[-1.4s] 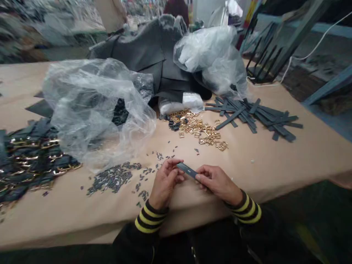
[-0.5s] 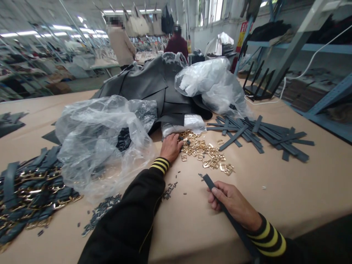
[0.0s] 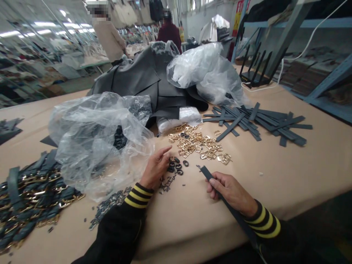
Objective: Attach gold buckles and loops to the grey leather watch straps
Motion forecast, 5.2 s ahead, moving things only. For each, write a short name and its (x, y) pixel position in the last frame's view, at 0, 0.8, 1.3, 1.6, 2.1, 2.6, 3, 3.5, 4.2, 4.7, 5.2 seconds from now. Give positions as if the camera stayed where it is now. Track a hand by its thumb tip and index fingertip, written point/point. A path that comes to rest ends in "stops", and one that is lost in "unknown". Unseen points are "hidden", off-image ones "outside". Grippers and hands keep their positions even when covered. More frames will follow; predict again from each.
grey leather strap: (225, 201) (206, 180) (198, 188) (203, 191) (200, 188) (200, 196) (198, 196) (204, 176) (212, 183) (207, 187) (226, 221)
bunch of dark leather loops: (176, 165) (181, 170) stops
dark leather loop: hidden (171, 168) (191, 185) (200, 189) (198, 187) (200, 196) hidden hidden (213, 183) (212, 192) hidden
gold buckle: hidden (174, 161) (174, 161) (174, 161) (174, 161) (174, 161) (174, 161) (178, 165) (186, 174) (195, 187) (206, 207)
left hand: (169, 154)/(172, 147) (171, 169)/(170, 171) (191, 188)/(189, 183) (197, 198)/(200, 189) (194, 193)/(194, 186) (198, 198)/(195, 197) (193, 192)/(195, 196) (177, 159)/(177, 162) (189, 170)/(188, 172) (195, 190)/(196, 188) (201, 208)/(213, 206)
right hand: (209, 179)/(207, 184) (205, 182)/(201, 186) (202, 194)/(204, 203) (202, 192)/(208, 205) (201, 191)/(200, 203) (200, 201)/(198, 196) (202, 200)/(203, 205) (207, 180)/(209, 186) (200, 184)/(197, 179) (200, 192)/(200, 195) (207, 199)/(209, 209)

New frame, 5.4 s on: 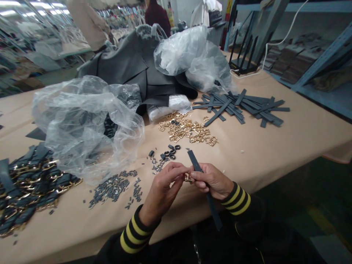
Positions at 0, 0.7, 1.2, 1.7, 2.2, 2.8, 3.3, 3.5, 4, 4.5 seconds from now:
grey leather strap: (206, 185) (194, 165) (192, 180) (194, 176) (188, 174) (184, 174) (191, 179) (192, 187) (183, 182) (173, 178)
gold buckle: (188, 177) (184, 169) (181, 172) (188, 180) (187, 177) (189, 176) (188, 180) (183, 181) (172, 182) (164, 176)
left hand: (183, 176)/(190, 169) (184, 171)/(183, 168) (180, 170)/(181, 171) (190, 175)/(190, 176) (183, 174)/(186, 175) (187, 173)/(185, 174) (183, 184)/(189, 187) (189, 190)/(187, 181) (177, 184)/(175, 189) (171, 176)/(168, 177)
right hand: (190, 174)/(191, 175) (195, 166)/(193, 166) (195, 181)/(191, 181) (191, 181)/(187, 179) (191, 178)/(188, 179) (190, 177)/(192, 173) (191, 181)/(193, 178) (188, 188)/(187, 187) (182, 185)/(183, 183) (175, 179)/(178, 179)

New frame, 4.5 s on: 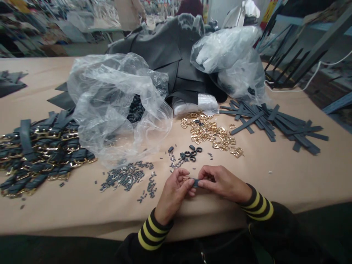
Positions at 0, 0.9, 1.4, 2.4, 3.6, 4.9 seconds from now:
grey leather strap: (196, 183) (203, 172) (209, 172) (216, 174) (208, 196) hidden
dark leather loop: hidden (196, 174) (201, 180) (201, 186) (204, 195) hidden
gold buckle: (188, 178) (178, 178) (188, 182) hidden (195, 192) hidden
dark leather loop: hidden (205, 160) (205, 180) (205, 185) (208, 196) hidden
left hand: (195, 179)/(190, 179) (188, 176)/(187, 182) (198, 181)/(198, 186) (207, 190)/(207, 186) (203, 194)/(199, 200) unknown
right hand: (198, 184)/(200, 184) (205, 162)/(205, 163) (206, 181)/(203, 178) (204, 189)/(202, 187) (211, 198)/(217, 210) (218, 155)/(217, 146)

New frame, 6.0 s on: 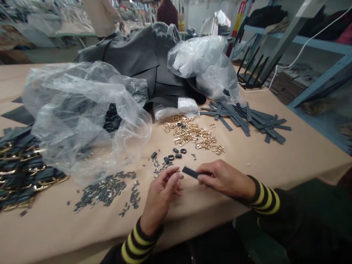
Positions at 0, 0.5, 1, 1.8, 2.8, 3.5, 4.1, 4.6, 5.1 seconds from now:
grey leather strap: (194, 175) (208, 201) (212, 175) (213, 185) (193, 192) (198, 177) (221, 187) (215, 189) (212, 191)
gold buckle: hidden hidden hidden hidden hidden hidden hidden (199, 174) (193, 179)
left hand: (175, 175)/(176, 173) (179, 173)/(179, 178) (202, 193)/(203, 197) (196, 188)/(193, 196) (189, 185)/(194, 190) (197, 183)/(198, 187) (179, 142)/(177, 143) (193, 172)/(202, 170) (197, 181)/(196, 181)
right hand: (201, 172)/(200, 176) (198, 190)/(196, 201) (212, 164)/(212, 163) (214, 193)/(215, 193) (191, 193)/(192, 195) (197, 179)/(198, 183) (206, 168)/(202, 170) (202, 169)/(197, 173) (198, 179)/(198, 182)

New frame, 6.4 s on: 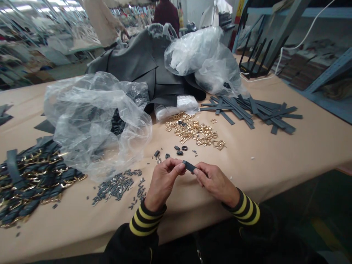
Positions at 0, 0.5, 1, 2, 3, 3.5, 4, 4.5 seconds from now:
grey leather strap: (192, 169) (194, 184) (198, 176) (200, 185) (199, 180) (195, 182) (196, 186) (198, 185)
gold buckle: (178, 170) (178, 170) (178, 169) (191, 180) (195, 184) (196, 185) stops
left hand: (186, 166)/(185, 169) (201, 186)/(200, 188) (178, 169)/(177, 170) (194, 177)/(193, 178) (197, 180)/(195, 183) (195, 180)/(195, 184) (196, 180)/(194, 183) (198, 183)/(198, 183)
right hand: (195, 171)/(197, 179) (198, 183)/(197, 180) (201, 179)/(201, 181) (203, 187)/(198, 189) (199, 185)/(194, 182) (196, 187)/(201, 186) (199, 191)/(200, 183) (198, 186)/(203, 184)

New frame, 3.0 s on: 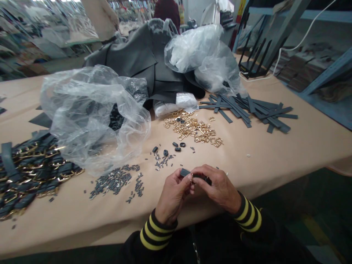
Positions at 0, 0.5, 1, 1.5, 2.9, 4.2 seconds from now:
grey leather strap: (196, 175) (192, 176) (193, 181) (195, 180) (194, 190) (185, 164)
gold buckle: (192, 178) (193, 180) (195, 181) (195, 180) (182, 184) hidden
left hand: (194, 175)/(192, 178) (192, 175)/(192, 179) (193, 175)/(191, 178) (194, 178)/(194, 178) (186, 187)/(185, 189) (176, 170)/(177, 176)
right hand: (196, 180)/(191, 176) (193, 181)/(198, 181) (196, 186)/(197, 178) (195, 181)/(200, 179) (193, 194)/(193, 192) (183, 155)/(179, 156)

